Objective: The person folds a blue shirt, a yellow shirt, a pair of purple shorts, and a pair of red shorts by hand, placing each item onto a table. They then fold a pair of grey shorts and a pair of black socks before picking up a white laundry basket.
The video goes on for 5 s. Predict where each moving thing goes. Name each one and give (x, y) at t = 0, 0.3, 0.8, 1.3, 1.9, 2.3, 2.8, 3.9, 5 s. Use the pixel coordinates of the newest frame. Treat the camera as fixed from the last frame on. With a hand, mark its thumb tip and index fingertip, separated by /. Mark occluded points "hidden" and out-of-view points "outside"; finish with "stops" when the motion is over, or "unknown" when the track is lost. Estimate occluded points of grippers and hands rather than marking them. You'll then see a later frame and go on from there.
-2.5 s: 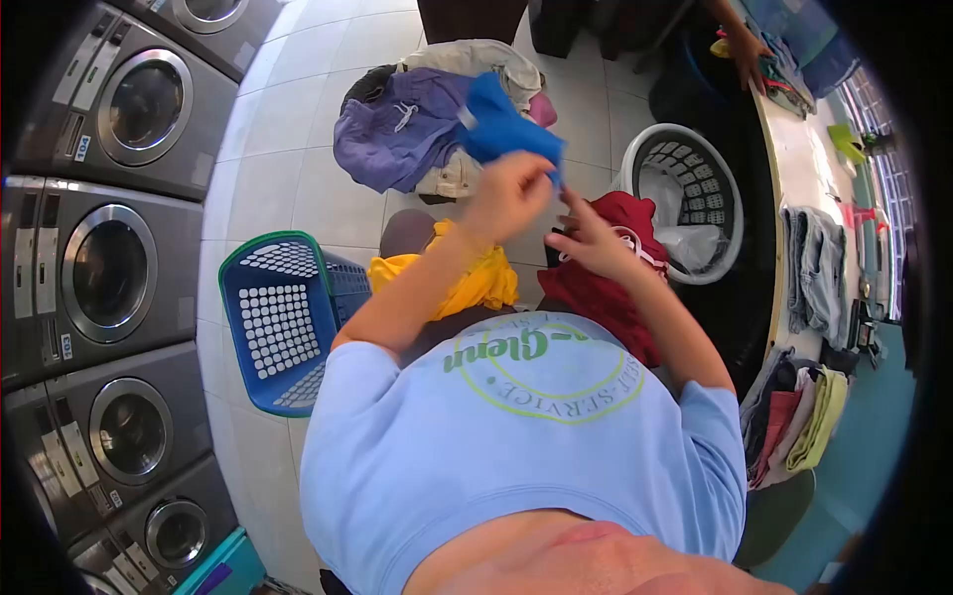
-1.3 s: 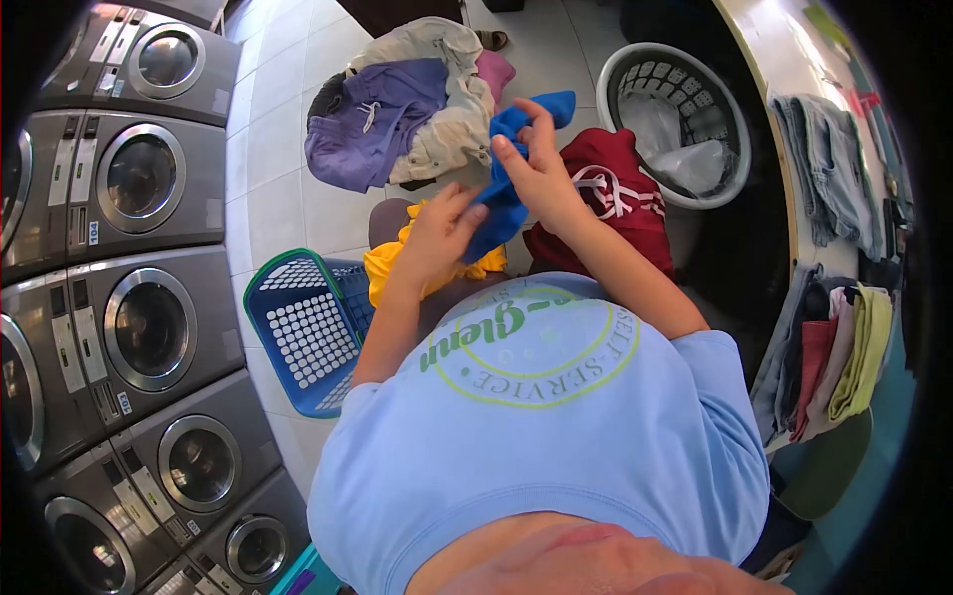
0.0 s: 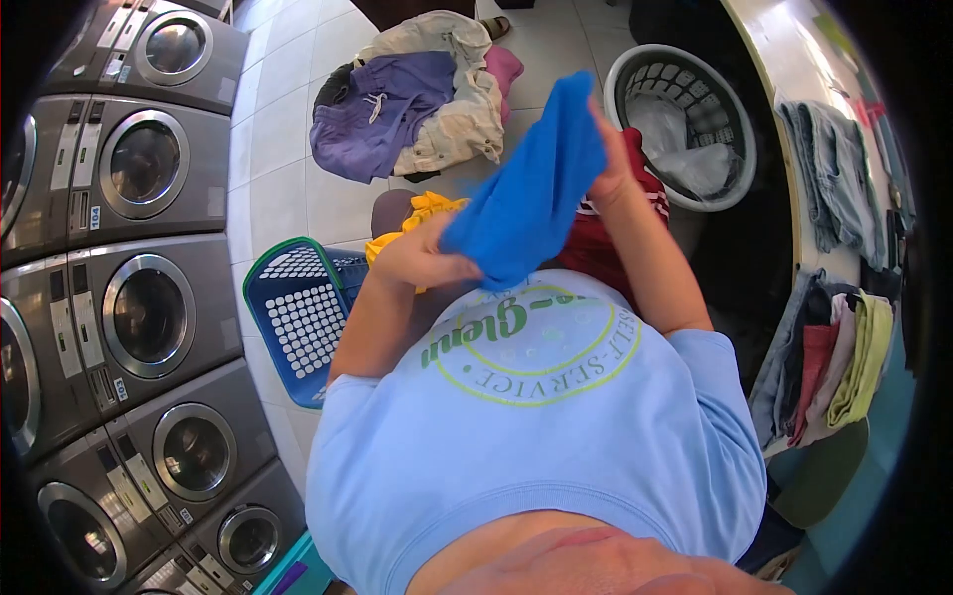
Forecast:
blue shorts with cartoon print: (529, 193) (500, 177) (466, 115) (487, 163) (470, 144) (471, 146) (608, 197) (618, 208) (618, 208)
yellow T-shirt with school logo: (417, 220) (417, 220) (417, 220) (417, 220) (417, 220) (417, 220) (417, 220) (422, 255) (480, 154)
left hand: (470, 282)/(504, 250) (491, 202)/(498, 171) (432, 173)/(415, 157) (421, 190)/(412, 171) (393, 124)/(380, 113) (470, 141)/(449, 128) (386, 216)/(379, 210) (398, 249)/(399, 242) (509, 262)/(512, 257)
right hand: (590, 98)/(549, 95) (542, 282)/(542, 241) (525, 154)/(538, 141) (588, 84)/(577, 90) (550, 95)/(561, 90) (490, 111)/(487, 118) (678, 196)/(688, 159) (444, 229)/(442, 224) (387, 77)/(374, 74)

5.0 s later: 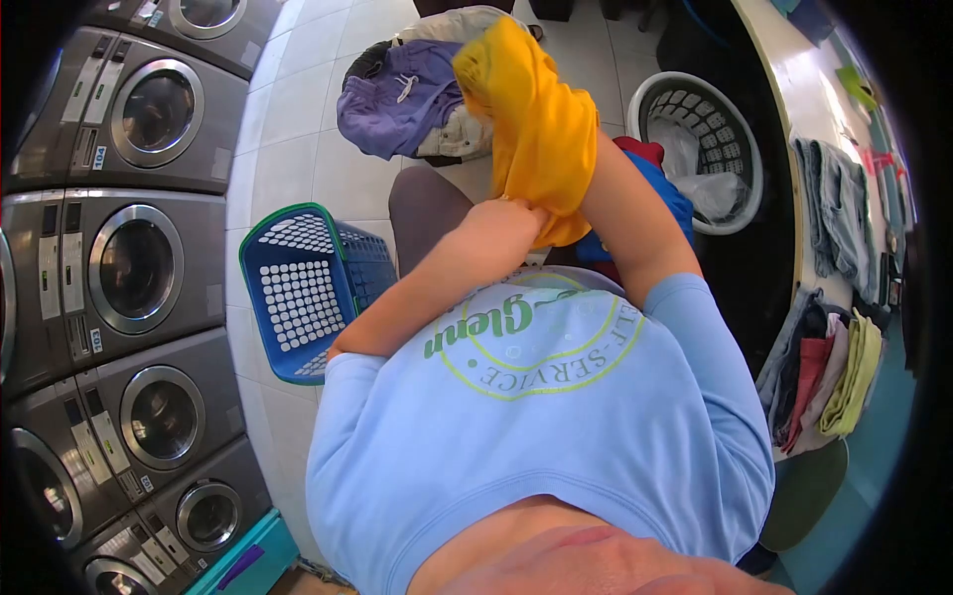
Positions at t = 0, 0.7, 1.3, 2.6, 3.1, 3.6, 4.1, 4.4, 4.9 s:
yellow T-shirt with school logo: (533, 131) (452, 110) (526, 151) (422, 78) (339, 167) (461, 154) (453, 148) (480, 94) (464, 110)
left hand: (541, 241)/(543, 237) (368, 103)/(374, 86) (292, 103)/(294, 85) (175, 161)/(184, 136) (130, 93)/(145, 71) (415, 182)/(398, 165) (383, 273)/(388, 272) (234, 222)/(242, 209) (190, 163)/(199, 147)
right hand: (458, 42)/(443, 38) (524, 66)/(506, 61) (586, 138)/(564, 129) outside (582, 184)/(559, 133) (612, 125)/(610, 121) (606, 109)/(605, 101) (665, 55)/(654, 49) (700, 37)/(685, 26)

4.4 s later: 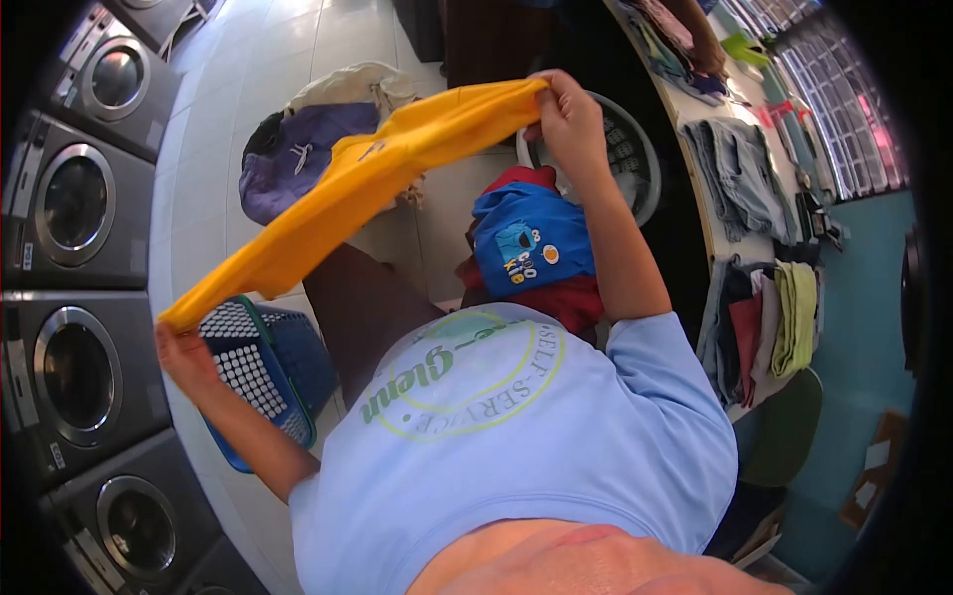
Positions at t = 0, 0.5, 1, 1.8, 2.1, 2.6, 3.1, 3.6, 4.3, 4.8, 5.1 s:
yellow T-shirt with school logo: (365, 178) (344, 200) (389, 219) (276, 258) (292, 250) (360, 147) (446, 254) (448, 253) (431, 249) (442, 253) (440, 253)
left hand: (163, 325)/(167, 311) (114, 273)/(119, 254) (70, 295)/(80, 274) (66, 321)/(74, 295) (64, 342)/(70, 316) (154, 237)/(145, 214) (312, 333)/(317, 325) (301, 297)/(299, 292) (525, 229)/(537, 219) (326, 229)/(325, 228) (329, 227)/(325, 225)
right hand: (540, 87)/(529, 83) (572, 62)/(557, 56) (617, 94)/(600, 95) (472, 188)/(447, 176) (515, 150)/(482, 140) (581, 30)/(569, 8) (618, 254)/(605, 249) (599, 227)/(604, 222) (593, 209)/(587, 223) (512, 160)/(526, 159) (511, 162)/(521, 163)

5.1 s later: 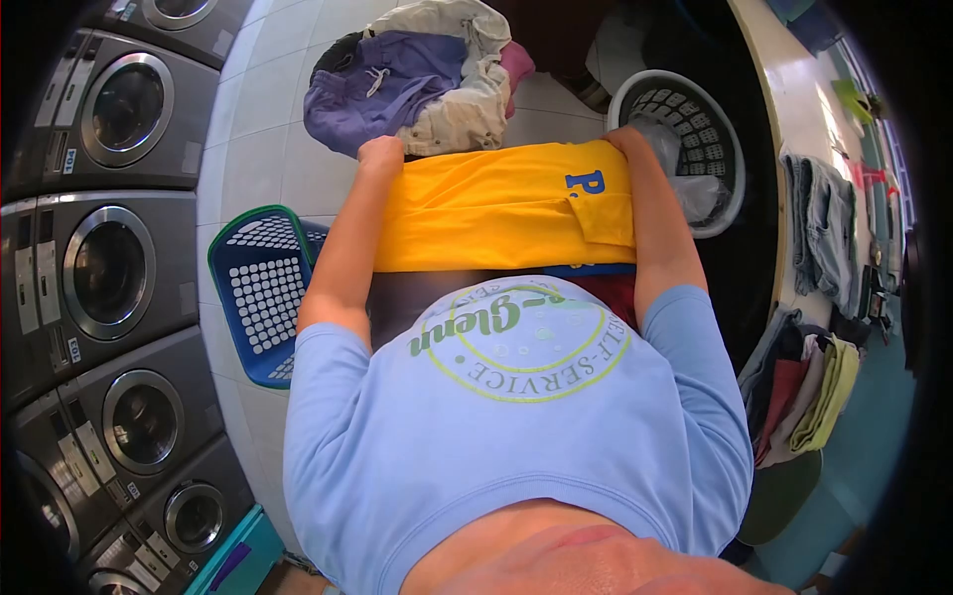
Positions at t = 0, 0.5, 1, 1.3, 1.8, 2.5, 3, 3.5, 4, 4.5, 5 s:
blue shorts with cartoon print: (596, 269) (596, 269) (596, 269) (596, 269) (596, 269) (596, 269) (596, 269) (596, 269) (596, 269) (602, 225) (593, 224)
yellow T-shirt with school logo: (506, 208) (513, 194) (524, 219) (634, 218) (602, 221) (753, 268) (706, 239) (673, 248) (480, 201) (414, 259) (414, 259)
left hand: (394, 158)/(390, 155) (324, 167)/(335, 169) (381, 181)/(381, 170) (613, 209)/(628, 180) (549, 209)/(544, 209) (758, 191)/(749, 157) (655, 186)/(652, 171) (584, 170)/(594, 155) (465, 191)/(469, 163) (328, 259)/(302, 234) (555, 291)/(583, 248)
right hand: (600, 134)/(609, 137) (673, 117)/(673, 106) (601, 243)/(599, 214) (724, 202)/(666, 189) (652, 235)/(663, 215) (804, 313)/(805, 265) (774, 252)/(745, 211) (754, 249)/(714, 226) (670, 236)/(652, 228) (656, 230)/(660, 230) (574, 281)/(567, 271)

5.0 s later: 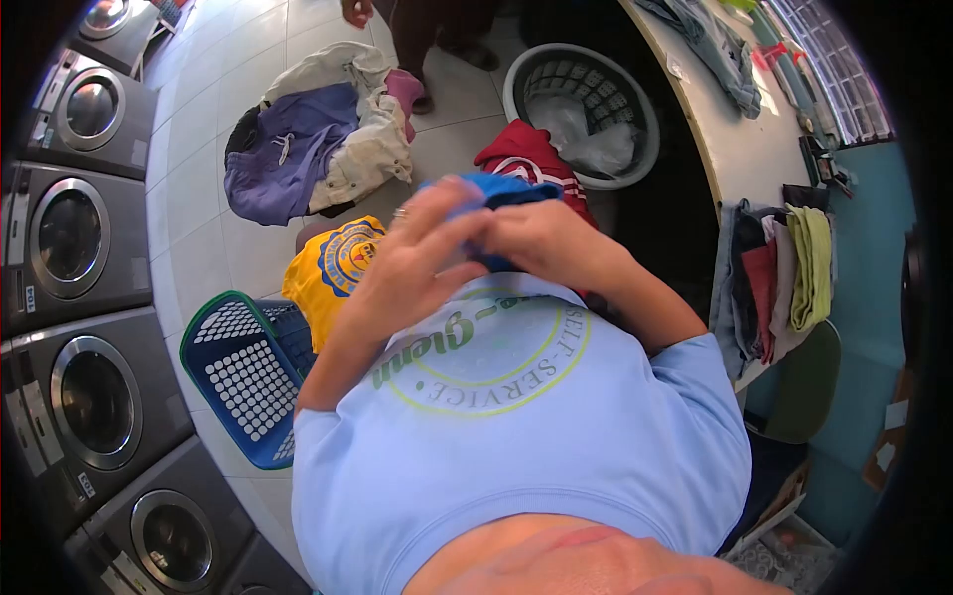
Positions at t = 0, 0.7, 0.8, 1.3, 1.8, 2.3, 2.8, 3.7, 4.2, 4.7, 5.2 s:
blue shorts with cartoon print: (499, 196) (428, 146) (420, 142) (436, 172) (420, 185) (363, 232) (425, 219) (350, 296) stops
light grey-beige shorts: (365, 158) (365, 158) (365, 158) (365, 158) (365, 158) (365, 158) (365, 158) (365, 158) (355, 153) (333, 187) (478, 118)
left hand: (481, 268)/(487, 215) (356, 174)/(338, 166) (349, 161)/(332, 151) (373, 183)/(366, 177) (360, 167)/(345, 153) (296, 135)/(315, 103) (333, 203)/(377, 181) (331, 278)/(303, 265) (322, 198)/(311, 200) (442, 158)/(418, 135) (314, 191)/(316, 183)
right hand: (499, 254)/(487, 246) (544, 120)/(543, 106) (540, 105)/(540, 88) (516, 121)/(527, 114) (491, 138)/(471, 117) (479, 186)/(454, 168) (523, 131)/(525, 103) (390, 267)/(387, 250) (407, 239)/(399, 216) (431, 140)/(423, 106) outside

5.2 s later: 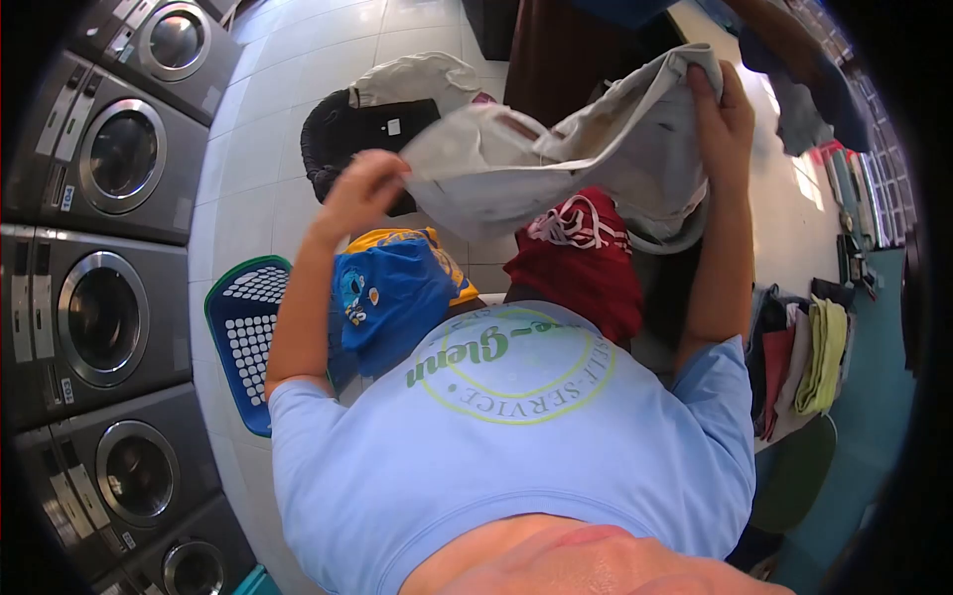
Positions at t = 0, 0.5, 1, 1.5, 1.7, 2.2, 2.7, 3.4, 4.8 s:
light grey-beige shorts: (566, 161) (542, 152) (579, 135) (736, 317) (702, 313) (762, 184) (755, 185) (773, 169) (762, 170)
dark grey garment: (320, 146) (320, 146) (320, 146) (320, 146) (320, 146) (320, 146) (320, 146) (350, 143) (349, 171)
left hand: (400, 184)/(404, 178) (332, 107)/(334, 99) (556, 128)/(552, 116) (571, 241)/(571, 206) (552, 180)/(547, 159) (487, 180)/(494, 157) (456, 221)/(448, 211) (417, 171)/(402, 149) (436, 164)/(438, 154)
right hand: (691, 71)/(690, 62) (772, 128)/(768, 108) (590, 140)/(602, 104) (622, 262)/(614, 195) (599, 285)/(576, 257) (849, 216)/(845, 219) (751, 182)/(772, 179) (771, 174)/(770, 186) (654, 130)/(656, 118)

